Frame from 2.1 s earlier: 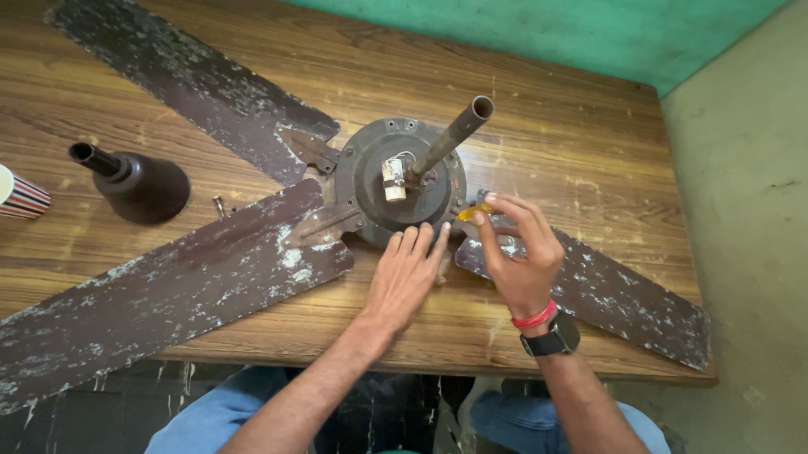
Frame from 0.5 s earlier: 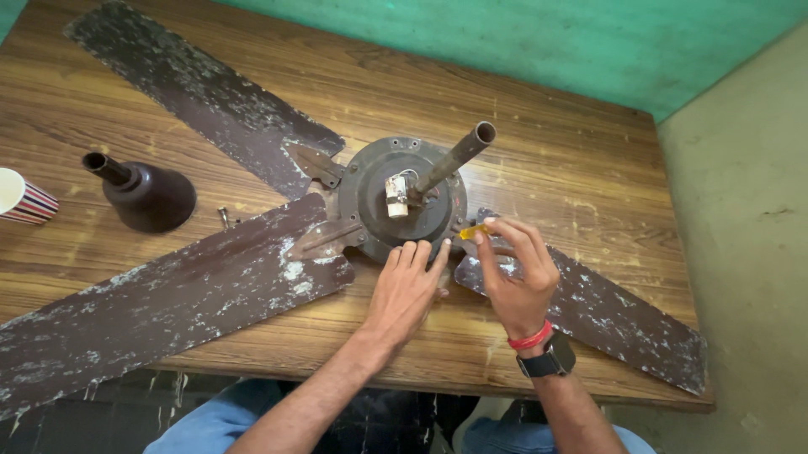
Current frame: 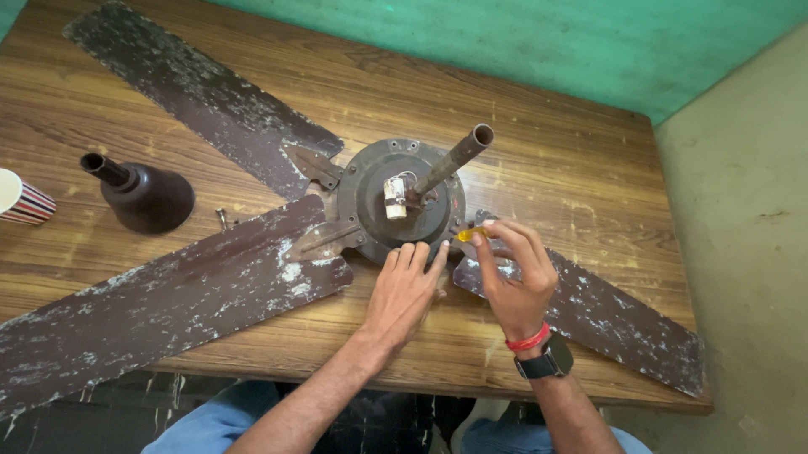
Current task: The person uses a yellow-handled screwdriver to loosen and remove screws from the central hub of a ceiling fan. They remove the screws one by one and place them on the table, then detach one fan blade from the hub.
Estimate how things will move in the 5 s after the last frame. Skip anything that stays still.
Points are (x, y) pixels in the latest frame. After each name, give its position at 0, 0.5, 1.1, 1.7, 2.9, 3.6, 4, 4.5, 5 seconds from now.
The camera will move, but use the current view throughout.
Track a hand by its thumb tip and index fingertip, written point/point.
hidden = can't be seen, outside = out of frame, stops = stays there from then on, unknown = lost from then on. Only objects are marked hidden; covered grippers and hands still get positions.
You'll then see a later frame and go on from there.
left hand: (440, 296)/(442, 241) (442, 295)/(444, 242) (437, 294)/(445, 242) (433, 291)/(445, 242) (421, 288)/(443, 243) (419, 286)/(442, 243) (423, 288)/(442, 245) (424, 289)/(443, 243) (431, 293)/(440, 240)

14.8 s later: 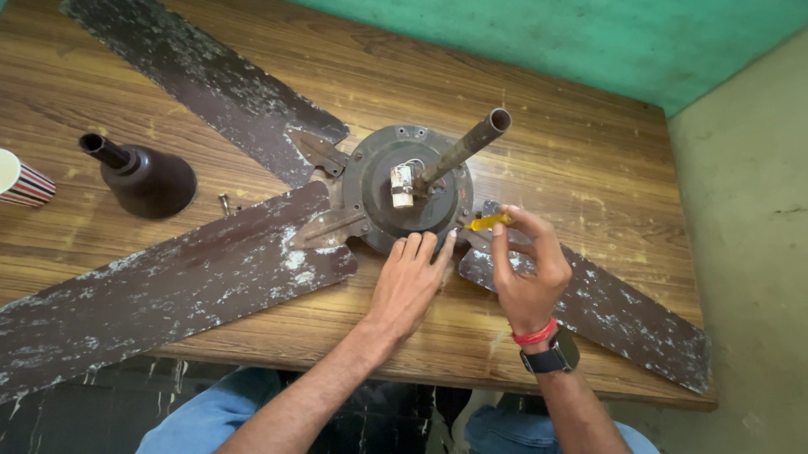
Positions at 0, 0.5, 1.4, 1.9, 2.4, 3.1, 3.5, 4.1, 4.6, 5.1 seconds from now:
yellow-handled screwdriver: (485, 222) (484, 222) (484, 221) (488, 222) hidden hidden hidden hidden (493, 224) (495, 206)
left hand: (423, 275)/(447, 229) (425, 275)/(448, 229) (423, 276)/(448, 229) (425, 274)/(450, 228) (437, 284)/(446, 230) (437, 284)/(447, 236) (426, 248)/(435, 229) (426, 248)/(431, 230) (429, 264)/(440, 229) (419, 272)/(448, 229)
right hand: (500, 225)/(511, 206) (494, 227)/(505, 207) (490, 228)/(506, 206) (501, 227)/(509, 208) (464, 245)/(463, 222) (458, 247)/(462, 233) (437, 292)/(431, 276) (425, 303)/(423, 293) (489, 230)/(492, 192) (499, 207)/(507, 195)

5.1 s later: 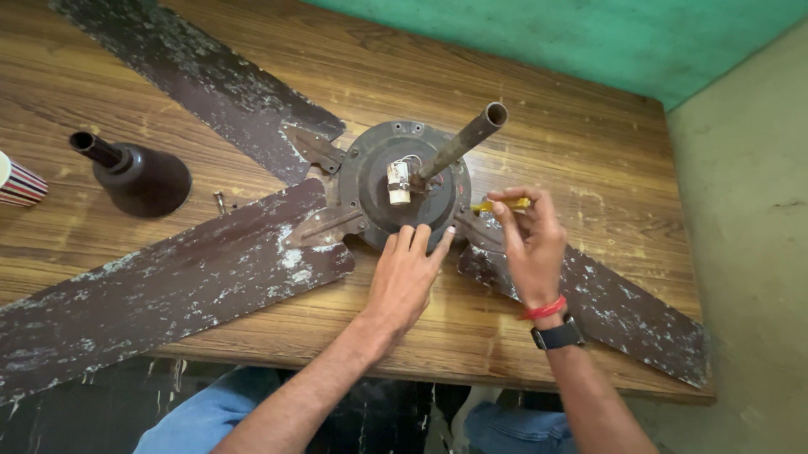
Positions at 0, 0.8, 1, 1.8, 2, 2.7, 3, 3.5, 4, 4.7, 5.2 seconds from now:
left hand: (418, 271)/(447, 228) (420, 274)/(447, 226) (414, 272)/(445, 226) (414, 270)/(446, 224) (416, 273)/(447, 226) (416, 274)/(446, 225) (413, 275)/(447, 225) (410, 225)/(385, 186) (402, 238)/(380, 177) stops
right hand: (499, 205)/(507, 193) (489, 206)/(503, 173) (489, 207)/(508, 171) (490, 210)/(492, 191) (492, 207)/(498, 180) (490, 206)/(502, 180) (491, 207)/(497, 180) (491, 205)/(505, 176) (492, 203)/(502, 183) (497, 201)/(507, 183) (501, 202)/(508, 187)

